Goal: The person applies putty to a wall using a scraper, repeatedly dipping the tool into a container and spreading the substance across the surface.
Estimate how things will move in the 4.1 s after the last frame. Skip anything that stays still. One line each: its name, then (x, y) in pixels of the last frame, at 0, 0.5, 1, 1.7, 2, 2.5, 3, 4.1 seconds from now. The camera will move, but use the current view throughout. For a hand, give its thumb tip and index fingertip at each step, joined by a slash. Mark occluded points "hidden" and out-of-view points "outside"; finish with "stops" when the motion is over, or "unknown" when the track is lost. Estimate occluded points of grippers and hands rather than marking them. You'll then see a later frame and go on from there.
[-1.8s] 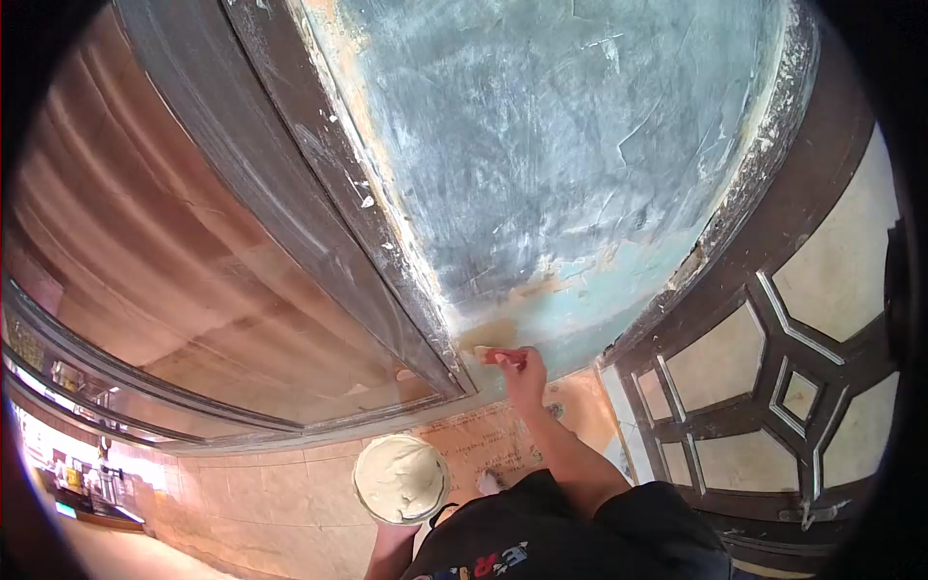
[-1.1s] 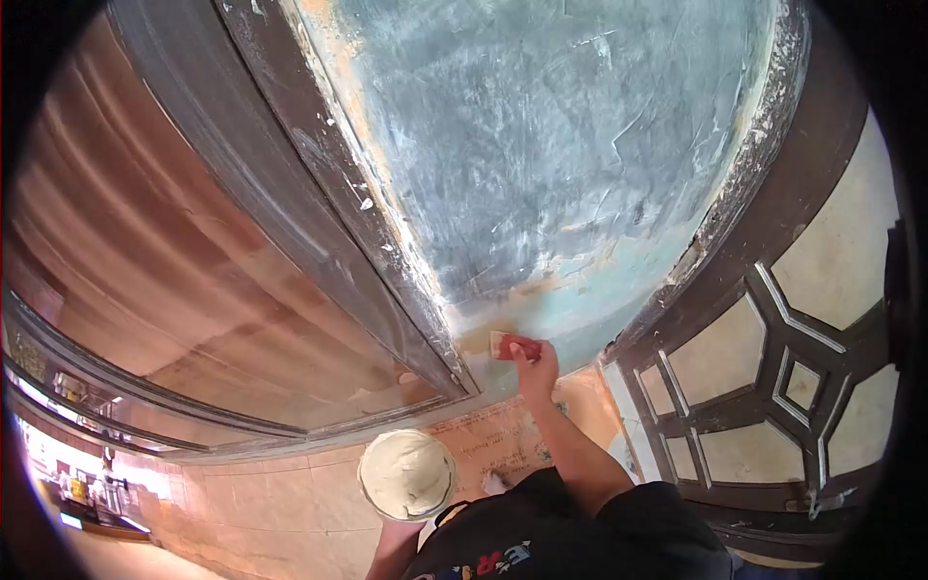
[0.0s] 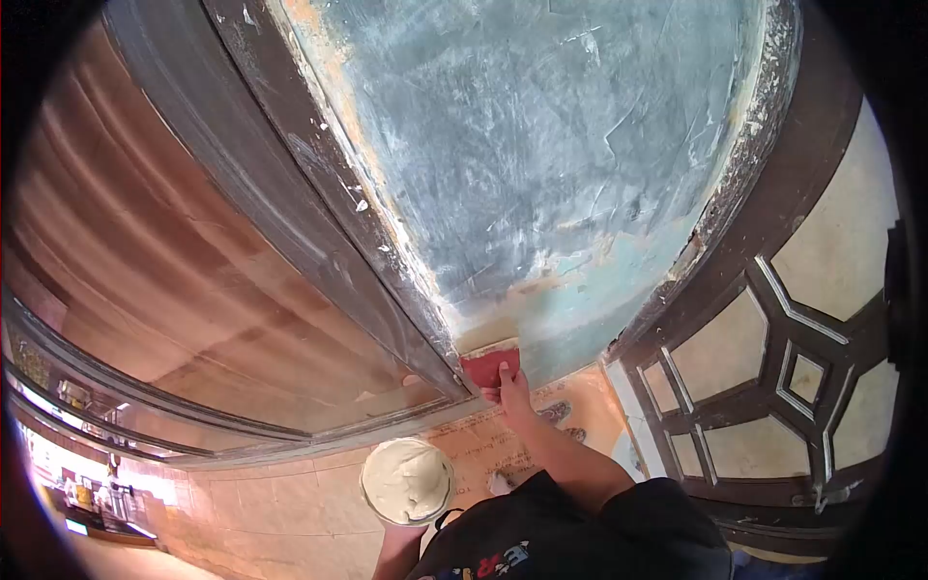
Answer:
red plastic putty scraper: (490, 364) (476, 373) (498, 360) (489, 375) (483, 352) (509, 354) (489, 362) (496, 374)
left hand: (437, 491)/(405, 458) (423, 492)/(404, 461) (416, 493)/(399, 463) (432, 496)/(402, 464) (432, 498)/(402, 464) (437, 497)/(407, 465) (445, 490)/(416, 458) (420, 487)/(401, 455)
right hand: (500, 358)/(496, 364) (490, 366)/(491, 373) (506, 357)/(512, 363) (499, 369)/(495, 375) (497, 345)/(494, 349) (521, 346)/(526, 356) (490, 362)/(500, 363) (498, 367)/(512, 375)

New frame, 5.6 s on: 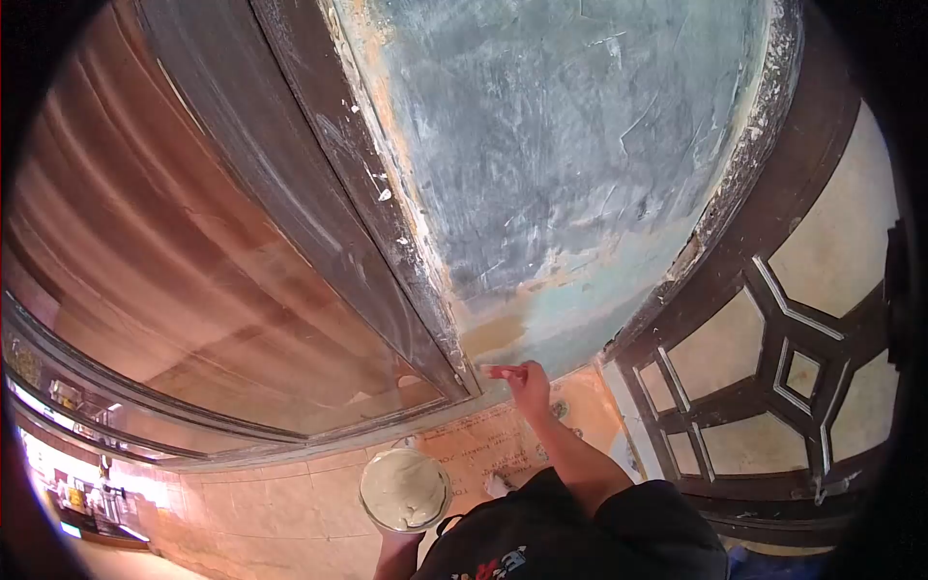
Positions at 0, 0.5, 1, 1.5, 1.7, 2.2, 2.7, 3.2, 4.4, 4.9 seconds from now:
round tub of cream putty: (405, 490) (406, 489) (412, 489) (431, 483) (443, 480) (480, 471) (485, 476) (466, 494) (468, 443) (491, 429)
red plastic putty scraper: (500, 373) (511, 382) (496, 388) (523, 356) (530, 390) (549, 340) (528, 371) (492, 354) (578, 362) (547, 378)
left hand: (414, 496)/(398, 465) (424, 499)/(397, 464) (429, 499)/(404, 468) (445, 494)/(423, 464) (455, 489)/(434, 463) (494, 475)/(471, 447) (521, 484)/(483, 461) (496, 494)/(449, 471) (431, 431)/(458, 400) (456, 412)/(486, 381)
right hand: (510, 368)/(523, 369) (523, 376)/(519, 385) (507, 382)/(504, 393) (527, 356)/(539, 361) (535, 385)/(547, 385) (556, 338)/(567, 343) (539, 372)/(541, 369) (501, 354)/(502, 356) (581, 345)/(563, 336) (549, 361)/(532, 357)

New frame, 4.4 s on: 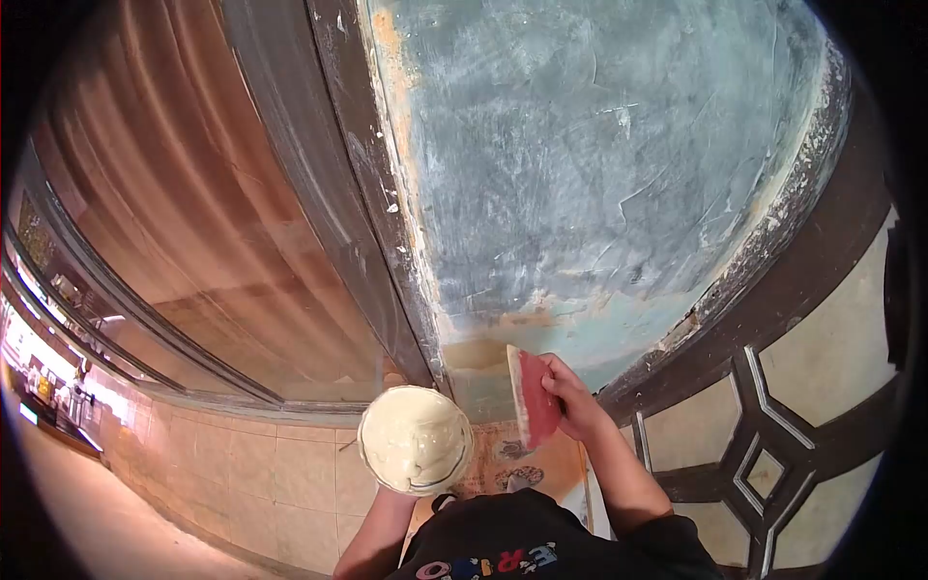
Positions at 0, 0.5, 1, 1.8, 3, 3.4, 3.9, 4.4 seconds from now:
round tub of cream putty: (415, 441) (439, 435) (452, 434) (438, 417) (437, 425) (426, 420) (418, 419) (414, 418)
red plastic putty scraper: (532, 397) (502, 404) (551, 345) (523, 346) (481, 349) (439, 376) (438, 357) (424, 361)
left hand: (386, 419)/(418, 400) (413, 410)/(447, 391) (427, 419)/(456, 394) (411, 402)/(448, 374) (396, 405)/(439, 385) (442, 414)/(437, 371) (450, 417)/(431, 380) (438, 404)/(433, 368)
right hand: (538, 383)/(526, 371) (507, 389)/(494, 382) (576, 352)/(573, 345) (543, 389)/(532, 381) (508, 392)/(495, 392) (464, 417)/(451, 418) (474, 408)/(469, 407) (447, 406)/(434, 407)

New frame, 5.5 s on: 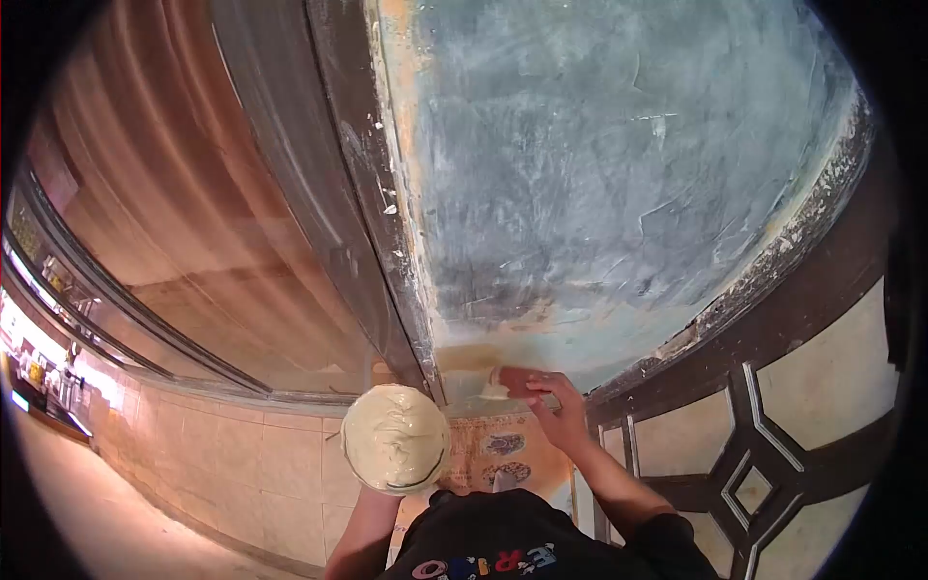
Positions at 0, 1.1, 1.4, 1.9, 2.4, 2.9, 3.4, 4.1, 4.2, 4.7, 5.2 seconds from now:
round tub of cream putty: (394, 439) hidden hidden hidden hidden hidden (347, 470) hidden hidden hidden hidden
red plastic putty scraper: (519, 383) (472, 401) (459, 393) (469, 395) (467, 397) (448, 400) (459, 390) (457, 387) (468, 374) (475, 387) (495, 402)
right hand: (525, 404)/(526, 393) (487, 398)/(483, 405) (476, 388)/(467, 394) (484, 390)/(478, 395) (479, 396)/(475, 401) (456, 397)/(453, 402) (460, 389)/(471, 391) (466, 384)/(476, 388) (472, 378)/(482, 382) (483, 388)/(494, 393) (501, 400)/(510, 406)

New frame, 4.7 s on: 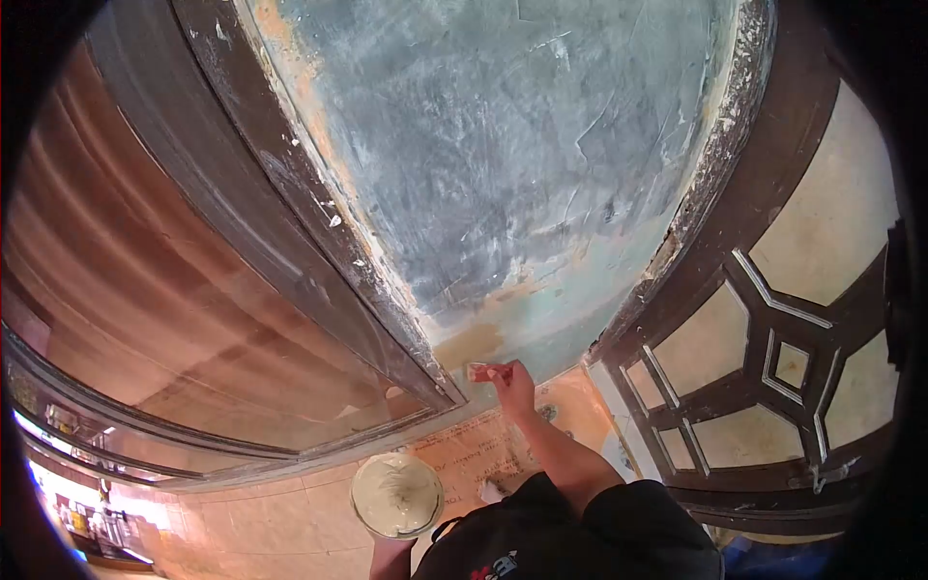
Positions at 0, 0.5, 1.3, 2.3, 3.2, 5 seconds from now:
round tub of cream putty: hidden hidden (438, 486) (431, 505) (440, 490) hidden
red plastic putty scraper: (486, 373) (511, 380) (519, 390) (479, 390) (477, 359) (487, 358)
right hand: (494, 370)/(506, 371) (516, 376)/(527, 378) (529, 383)/(540, 387) (489, 386)/(486, 391) (491, 352)/(491, 356) (494, 357)/(501, 357)

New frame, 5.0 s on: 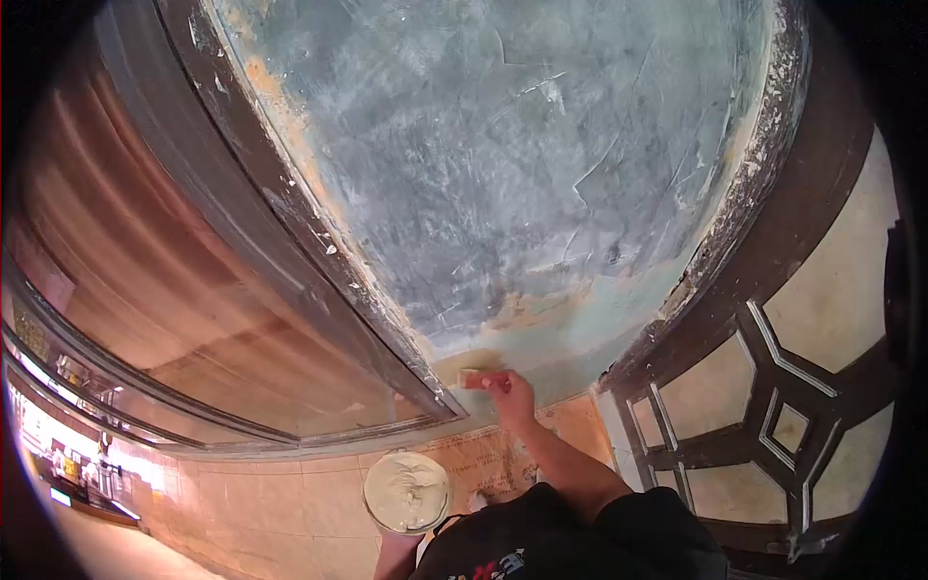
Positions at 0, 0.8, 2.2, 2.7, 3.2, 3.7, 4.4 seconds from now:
round tub of cream putty: hidden (430, 477) (466, 473) (499, 461) (496, 462) (448, 480) (417, 485)
red plastic putty scraper: (481, 380) (537, 348) (549, 369) (541, 356) (529, 391) (510, 387) (523, 399)
right hand: (488, 380)/(496, 380) (548, 350)/(555, 349) (554, 375)/(555, 374) (555, 360)/(556, 359) (542, 389)/(543, 388) (518, 386)/(522, 389) (528, 396)/(538, 401)

